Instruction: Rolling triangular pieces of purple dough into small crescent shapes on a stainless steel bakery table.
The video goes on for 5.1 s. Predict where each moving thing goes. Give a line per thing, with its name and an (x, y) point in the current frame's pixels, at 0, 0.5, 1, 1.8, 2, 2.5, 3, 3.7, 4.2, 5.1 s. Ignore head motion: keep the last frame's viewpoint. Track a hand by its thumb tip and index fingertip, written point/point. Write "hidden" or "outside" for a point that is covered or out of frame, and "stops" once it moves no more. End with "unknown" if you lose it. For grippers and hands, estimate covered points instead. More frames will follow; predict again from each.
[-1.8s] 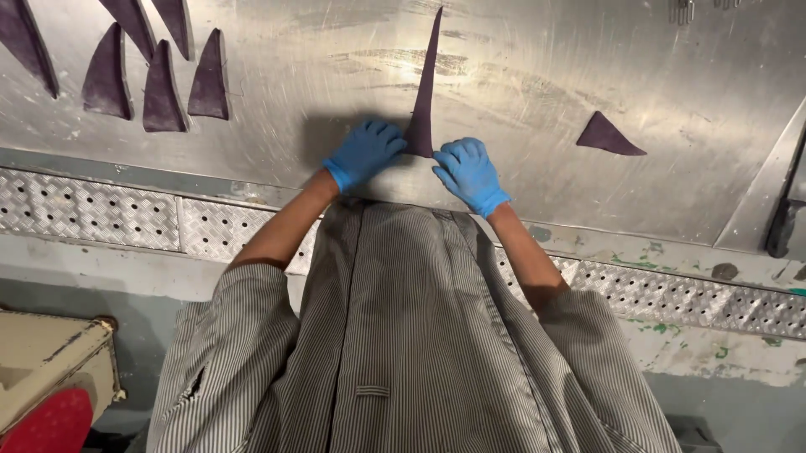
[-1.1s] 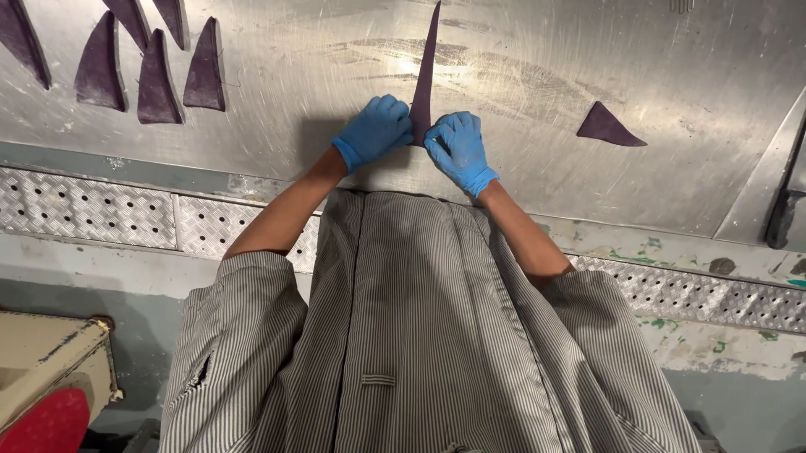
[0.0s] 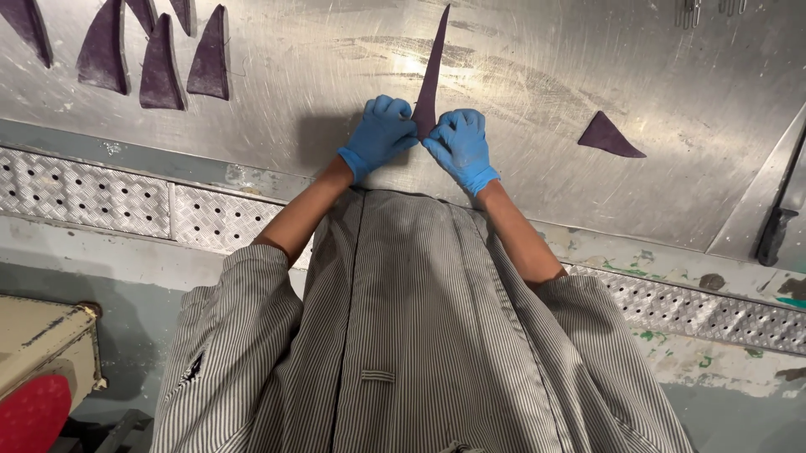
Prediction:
purple dough triangle: (427, 101) (428, 98) (428, 96) (428, 96) (427, 99) (426, 101) (427, 102) (443, 91) (458, 134) (471, 206)
left hand: (415, 142)/(410, 134) (417, 133)/(417, 116) (416, 136)/(416, 122) (422, 132)/(422, 114) (421, 129)/(420, 113) (422, 125)/(420, 107) (423, 122)/(421, 101) (429, 93)/(441, 90) (448, 152)/(458, 132) (455, 214)/(474, 183)
right hand: (425, 142)/(435, 135) (422, 144)/(428, 130) (424, 134)/(427, 123) (423, 130)/(427, 116) (423, 130)/(427, 111) (422, 127)/(428, 107) (424, 120)/(431, 101) (449, 104)/(458, 58) (469, 151)/(481, 97) (484, 221)/(509, 172)

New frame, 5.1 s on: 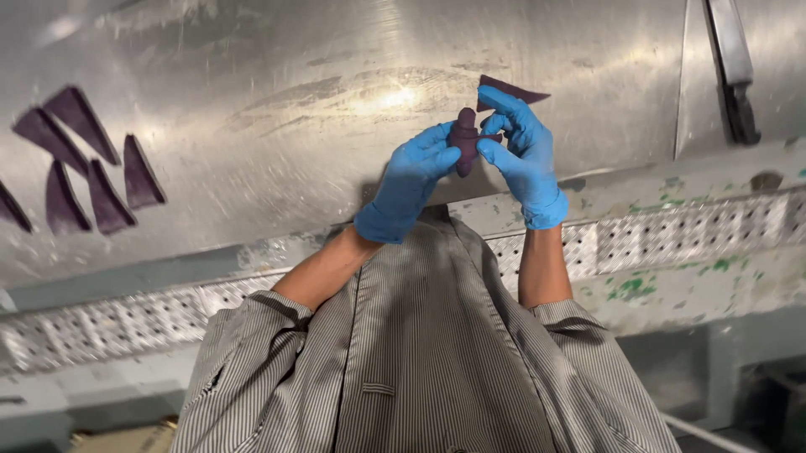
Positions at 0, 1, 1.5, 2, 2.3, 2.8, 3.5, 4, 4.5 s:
purple dough triangle: (465, 140) (614, 272) (666, 311) (729, 318) (745, 273) outside hidden hidden hidden
purple dough triangle: (506, 91) (506, 91) (506, 91) (506, 91) (506, 91) (506, 91) (506, 91) (463, 156) (385, 187)
left hand: (453, 153)/(462, 123) (598, 275)/(615, 250) (650, 313)/(669, 301) (710, 304)/(720, 303) (755, 258)/(751, 244) (658, 153)/(643, 140) (456, 131)/(436, 117) (443, 149)/(429, 146) (444, 174)/(429, 161)
right hand: (480, 145)/(484, 92) (624, 286)/(674, 255) (666, 329)/(715, 315) (746, 334)/(767, 318) (759, 286)/(751, 263) outside (791, 189)/(790, 190) (543, 183)/(539, 169) (439, 147)/(423, 159)

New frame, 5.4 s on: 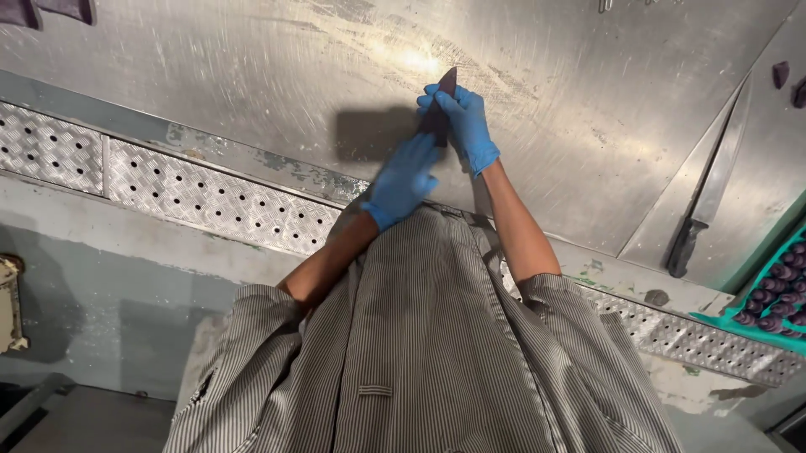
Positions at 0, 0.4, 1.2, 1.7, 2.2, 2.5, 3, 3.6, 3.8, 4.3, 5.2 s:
purple dough triangle: (438, 111) (445, 100) (440, 50) (452, 64) (444, 81) (439, 80) (431, 84) (430, 81) (427, 82) (428, 77) (428, 71)
left hand: (434, 176)/(427, 152) (456, 188)/(446, 136) (459, 188)/(450, 137) (413, 136)/(419, 118) (417, 127)/(409, 122) (428, 124)/(418, 112) (408, 140)/(415, 128) (417, 139)/(421, 119) (421, 136)/(417, 120) (427, 122)/(418, 108) (424, 124)/(421, 113)
right hand: (439, 94)/(429, 89) (445, 77)/(435, 75) unknown

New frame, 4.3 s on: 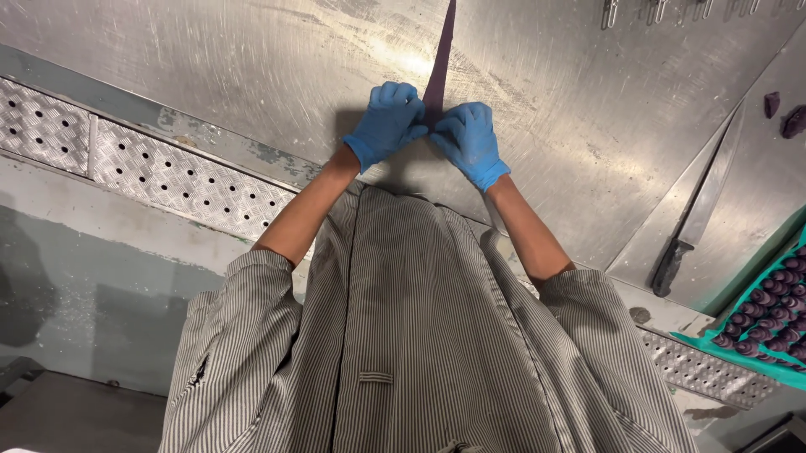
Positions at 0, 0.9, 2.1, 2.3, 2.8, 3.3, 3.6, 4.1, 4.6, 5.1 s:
purple dough triangle: (435, 93) (436, 88) (436, 78) (436, 81) (435, 81) (443, 75) (457, 108) (485, 206) (518, 316) (513, 417)
left hand: (426, 132)/(418, 117) (423, 134)/(421, 123) (427, 122)/(425, 106) (428, 119)/(426, 102) (429, 111)/(428, 93) (439, 83)/(442, 64) (452, 129)/(463, 107) (470, 221)/(488, 199) (502, 320)/(521, 298) (507, 421)/(521, 402)
right hand: (434, 138)/(441, 129) (433, 136)/(434, 118) (432, 124)/(434, 106) (433, 121)/(436, 102) (434, 108)/(437, 92) (452, 91)/(478, 47) (464, 116)/(475, 73) (485, 225)/(515, 181) (520, 335)/(561, 307) (513, 434)/(548, 418)

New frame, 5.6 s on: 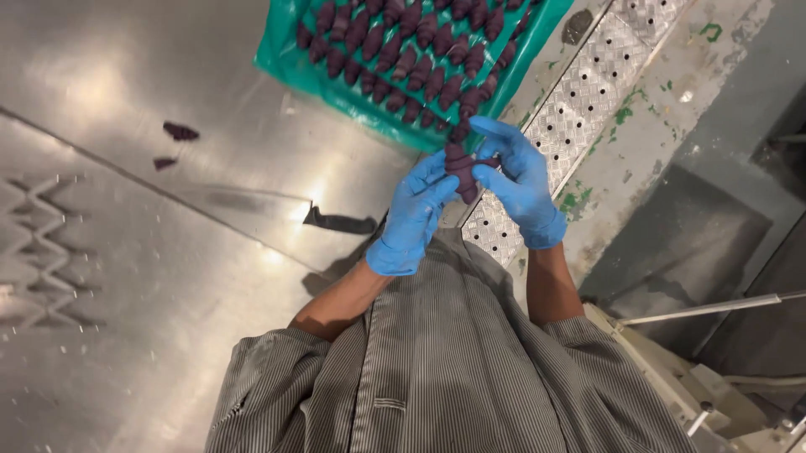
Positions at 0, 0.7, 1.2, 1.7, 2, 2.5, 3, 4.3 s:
purple dough triangle: (462, 169) (456, 105) (473, 15) (503, 5) outside outside hidden hidden
left hand: (454, 181)/(458, 150) (447, 127)/(445, 94) (469, 47)/(466, 12) (483, 9)/(492, 2) outside (389, 10)/(389, 7) (343, 104)/(342, 104) (281, 366)/(269, 376)
right hand: (477, 172)/(479, 121) (475, 109)/(476, 57) (489, 32)/outside outside outside outside outside (281, 247)/(289, 250)

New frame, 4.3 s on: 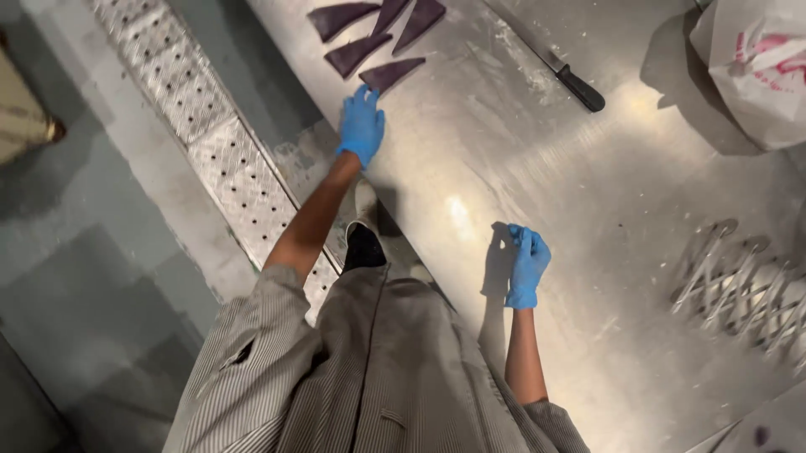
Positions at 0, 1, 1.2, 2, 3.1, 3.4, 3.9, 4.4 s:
purple dough triangle: (389, 74) (504, 215) (513, 234) (510, 222) (518, 235) (529, 238) (505, 229) (492, 218)
purple dough triangle: (389, 76) (508, 220) (517, 241) (550, 265) (663, 353) stops
left hand: (381, 112)/(376, 91) (496, 228)/(504, 211) (502, 248)/(511, 231) (499, 228)/(495, 227) (497, 257)/(516, 233) (508, 240)/(513, 231) (475, 219)/(478, 221) (459, 274)/(478, 247)
right hand: (525, 232)/(514, 232) (495, 239)/(529, 224) (512, 261)/(534, 245) (565, 279)/(557, 266) (541, 236)/(528, 218) (547, 241)/(545, 219) (537, 233)/(534, 219) (506, 208)/(501, 199)

